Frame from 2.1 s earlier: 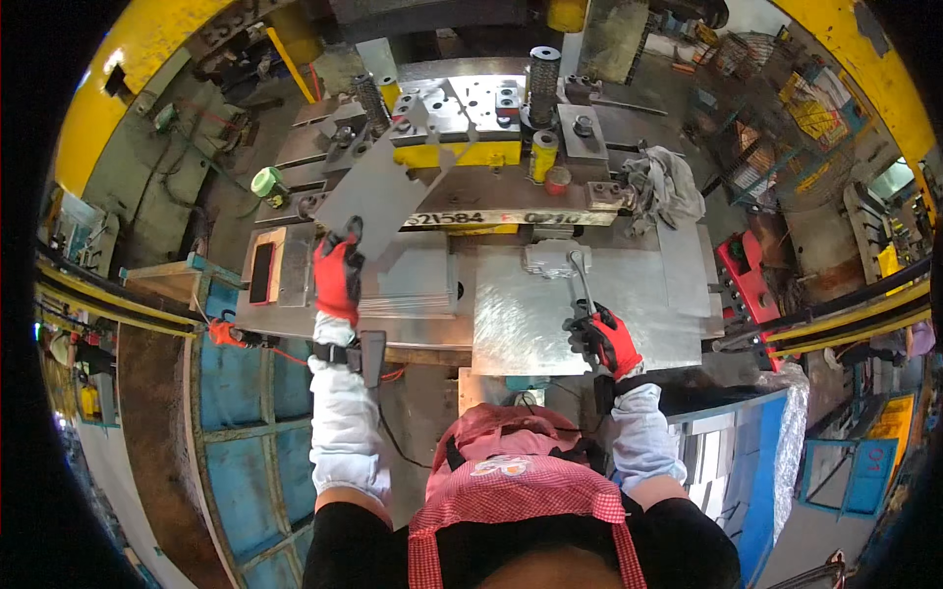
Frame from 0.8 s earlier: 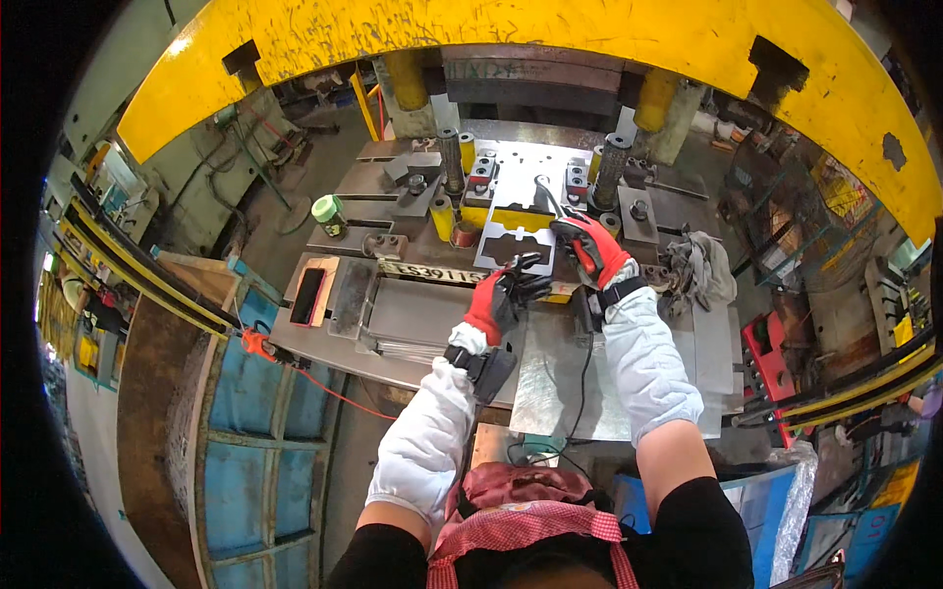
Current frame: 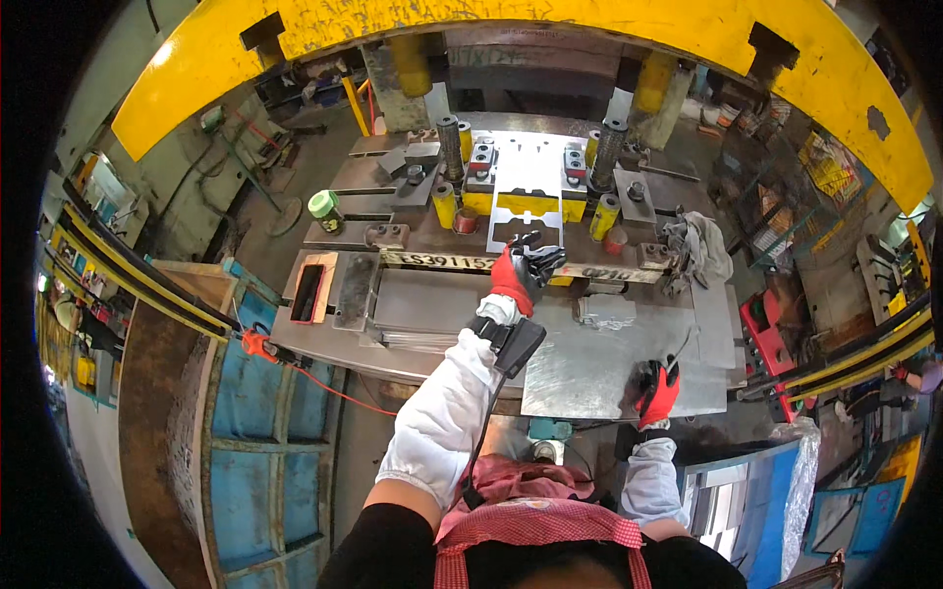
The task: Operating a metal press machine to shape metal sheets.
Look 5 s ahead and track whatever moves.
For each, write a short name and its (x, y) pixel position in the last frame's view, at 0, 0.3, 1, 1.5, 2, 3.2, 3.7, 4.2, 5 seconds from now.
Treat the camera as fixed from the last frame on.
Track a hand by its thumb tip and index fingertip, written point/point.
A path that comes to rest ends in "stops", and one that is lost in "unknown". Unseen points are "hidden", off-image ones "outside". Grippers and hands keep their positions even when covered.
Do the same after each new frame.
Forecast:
metal wrench-like pickup tool: (679, 352) (681, 365) (681, 362) (680, 364) (685, 365) (563, 218) (624, 333) (580, 356) (529, 313)
metal sheet: (528, 194) (528, 194) (524, 195) (523, 187) (531, 192) (486, 269) (161, 395) hidden hidden
small stamped metal plate: hidden hidden hidden hidden hidden (538, 181) (606, 310) stops
left hand: (514, 234)/(535, 234) (517, 233)/(538, 233) (513, 235)/(535, 234) (518, 234)/(539, 234) (518, 236)/(542, 237) (461, 362)/(466, 342) (199, 431)/(206, 425) (409, 397)/(407, 377) (433, 401)/(437, 388)
right hand: (660, 361)/(663, 356) (668, 367)/(658, 372) (666, 368)/(663, 368) (666, 368)/(662, 370) (665, 369)/(665, 370) (573, 266)/(564, 255) (633, 363)/(625, 353) (595, 400)/(588, 374) (549, 345)/(547, 322)

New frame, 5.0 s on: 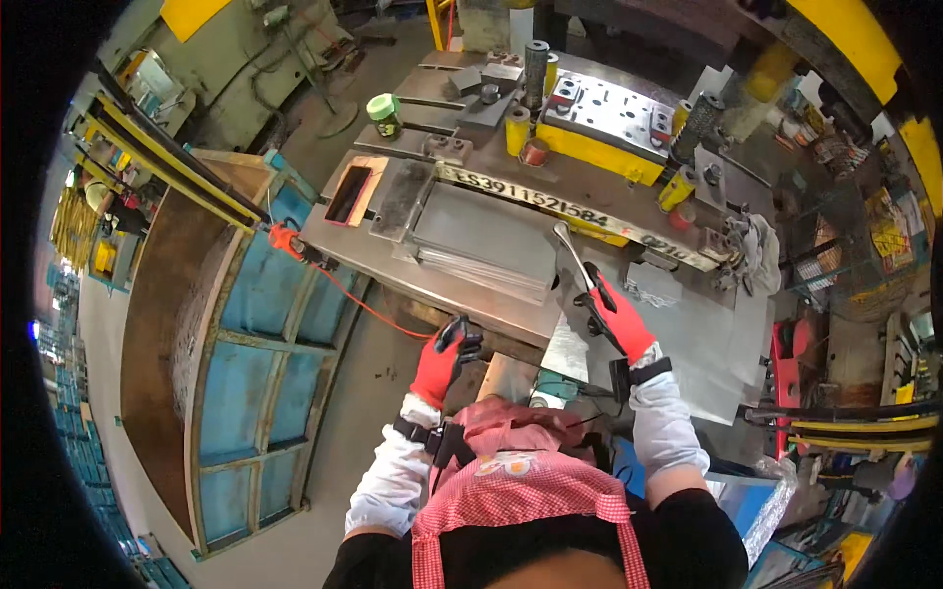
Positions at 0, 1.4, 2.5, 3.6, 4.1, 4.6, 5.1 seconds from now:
metal wrench-like pickup tool: (579, 264) (640, 246) (714, 361) (712, 361) (708, 352) (711, 360) (635, 138)
metal sheet: (486, 233) (607, 154) (607, 147) (608, 145) (580, 174) (604, 146) (586, 139)
left hand: (457, 330)/(463, 317) (570, 160)/(574, 163) (574, 172)/(581, 179) (571, 170)/(584, 177) (564, 185)/(566, 178) (571, 170)/(583, 178) (557, 169)/(567, 182)
right hand: (591, 302)/(594, 277) (648, 299)/(641, 293) (698, 364)/(693, 368) (696, 364)/(693, 366) (688, 353)/(691, 352) (697, 362)/(695, 362) (648, 193)/(646, 178)

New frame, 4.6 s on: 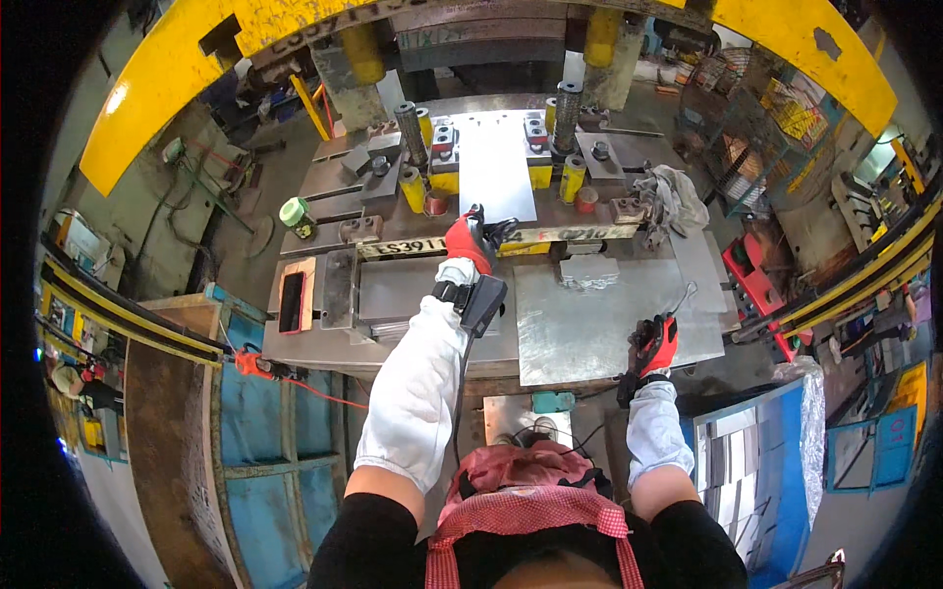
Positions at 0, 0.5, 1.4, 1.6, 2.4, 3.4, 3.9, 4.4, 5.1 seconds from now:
metal wrench-like pickup tool: (676, 309) (515, 151) (619, 289) (637, 288) (662, 310) (663, 308) (662, 309) (662, 309) (631, 223)
metal sheet: (495, 171) (478, 171) (491, 166) (501, 150) stops
left hand: (475, 204)/(488, 206) (464, 209)/(477, 216) (465, 207)/(475, 205) (483, 179)/(496, 180) (427, 370)/(411, 346) (422, 370)/(410, 346) (423, 374)/(411, 345) (420, 372)/(409, 344) (427, 375)/(408, 354)
right hand: (664, 318)/(663, 318) (544, 193)/(539, 182) (624, 316)/(619, 316) (638, 317)/(634, 317) (651, 328)/(649, 332) (652, 323)/(651, 328) (651, 325)/(652, 329) (649, 324)/(649, 324) (624, 262)/(626, 240)

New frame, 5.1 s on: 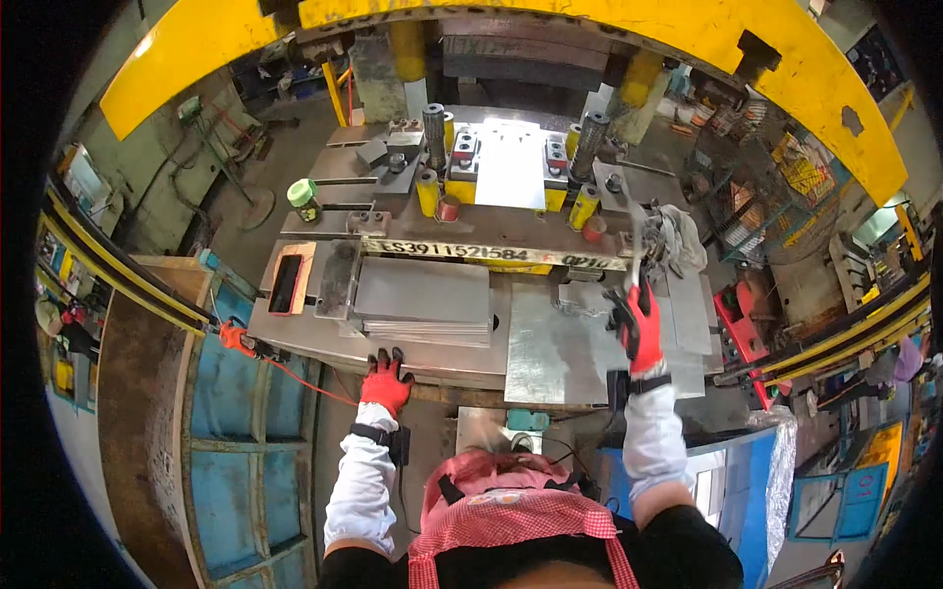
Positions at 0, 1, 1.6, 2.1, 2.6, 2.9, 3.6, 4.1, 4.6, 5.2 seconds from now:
metal wrench-like pickup tool: (637, 259) (607, 322) (502, 337) (559, 208) (554, 180) (642, 291) (668, 355) stops
metal sheet: (511, 165) (500, 176) (469, 336) (526, 215) (519, 186) (516, 185) (513, 186) (515, 183) (495, 181) (511, 182)
left hand: (412, 378)/(395, 354) (483, 213)/(488, 213) (407, 291)/(414, 277) (459, 241)/(499, 251) (485, 230)/(507, 228) (486, 226)/(506, 228) (485, 223)/(505, 223) (486, 221)/(502, 223) (482, 235)/(492, 227) (481, 220)/(494, 224)
right hand: (624, 296)/(629, 275) (617, 348)/(610, 336) (558, 378)/(544, 324) (584, 241)/(572, 223) (558, 206)/(557, 203) (630, 320)/(641, 301) (652, 362)/(647, 367) (650, 363)/(646, 366) (643, 358)/(641, 361) (652, 362)/(650, 363)

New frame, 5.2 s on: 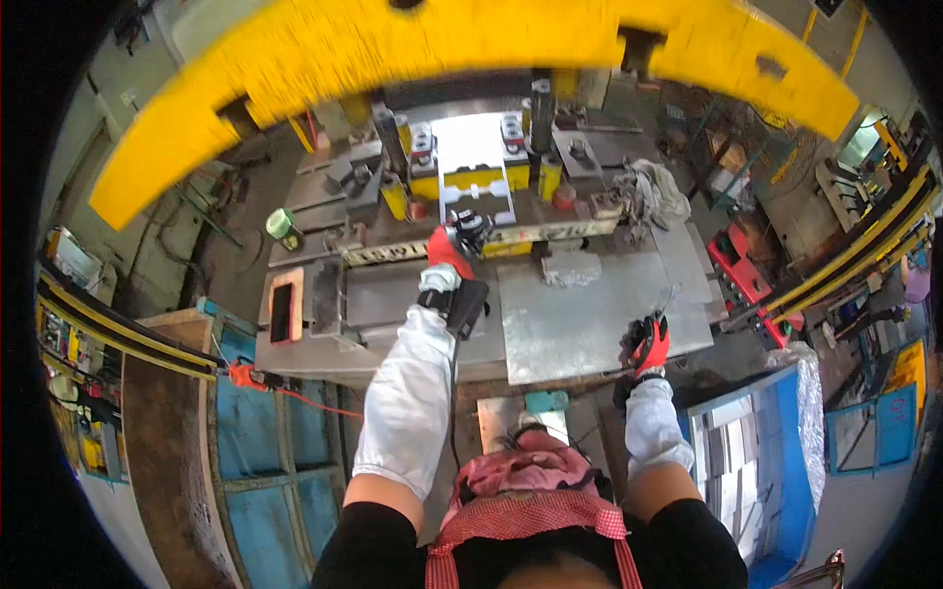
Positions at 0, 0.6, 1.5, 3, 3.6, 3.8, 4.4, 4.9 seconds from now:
metal wrench-like pickup tool: (663, 311) (644, 267) (606, 280) (503, 285) (541, 254) (518, 241) (590, 241) (661, 306)
metal sheet: (390, 293) (390, 293) (390, 293) (418, 294) (486, 180) (466, 175) (475, 176) (479, 172)
left hand: (452, 213)/(465, 214) (464, 212)/(479, 212) (441, 252)/(447, 243) (460, 339)/(441, 321) (463, 198)/(468, 196) (439, 196)/(450, 192) (454, 210)/(464, 213) (457, 208)/(469, 210)
right hand: (652, 319)/(651, 321) (629, 295)/(634, 283) (619, 313)/(609, 298) (533, 317)/(526, 296) (562, 297)/(548, 279) (546, 282)/(533, 268) (592, 279)/(591, 256) (644, 315)/(641, 323)

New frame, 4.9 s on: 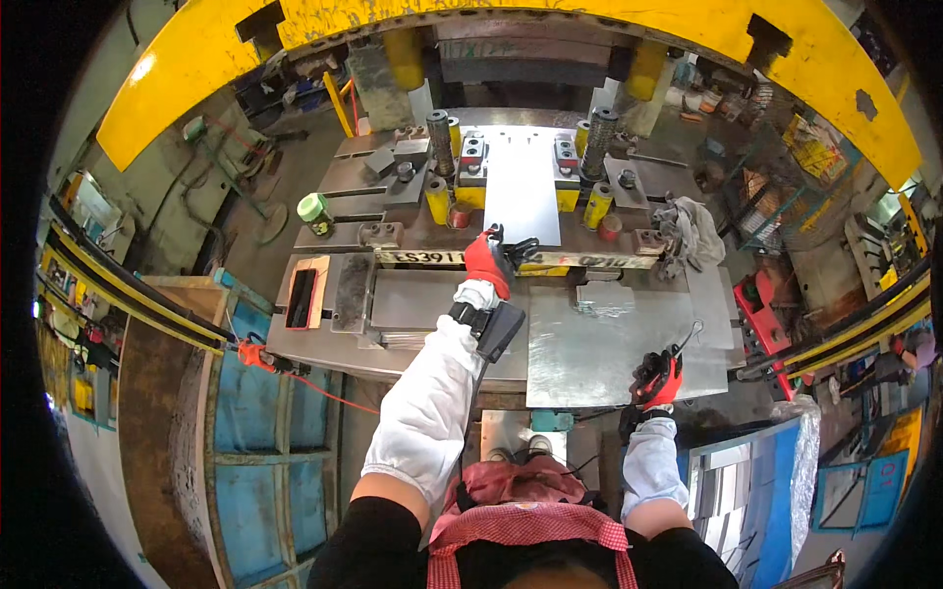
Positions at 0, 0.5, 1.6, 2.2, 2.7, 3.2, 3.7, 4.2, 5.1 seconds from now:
metal wrench-like pickup tool: (682, 346) (682, 346) (675, 339) (679, 341) (550, 165) (642, 288) (632, 324) (646, 332) (667, 344)
metal sheet: (522, 188) (520, 188) (507, 225) (518, 191) (515, 188) (522, 193) (510, 204) (523, 171) (519, 167)
small stamped metal plate: hidden hidden hidden hidden hidden (618, 245) (603, 297) stops
left hand: (496, 223)/(507, 226) (493, 223)/(504, 223) (484, 229)/(497, 225) (491, 219)/(505, 219) (494, 221)/(505, 225) (486, 228)/(500, 226) (475, 240)/(488, 244) (502, 196)/(512, 203) (439, 318)/(431, 299)
right hand: (664, 354)/(660, 361) (664, 353)/(664, 353) (661, 352)/(661, 350) (665, 353)/(664, 351) (558, 198)/(552, 195) (637, 329)/(630, 307) (632, 356)/(624, 341) (645, 362)/(640, 346) (655, 359)/(654, 353)

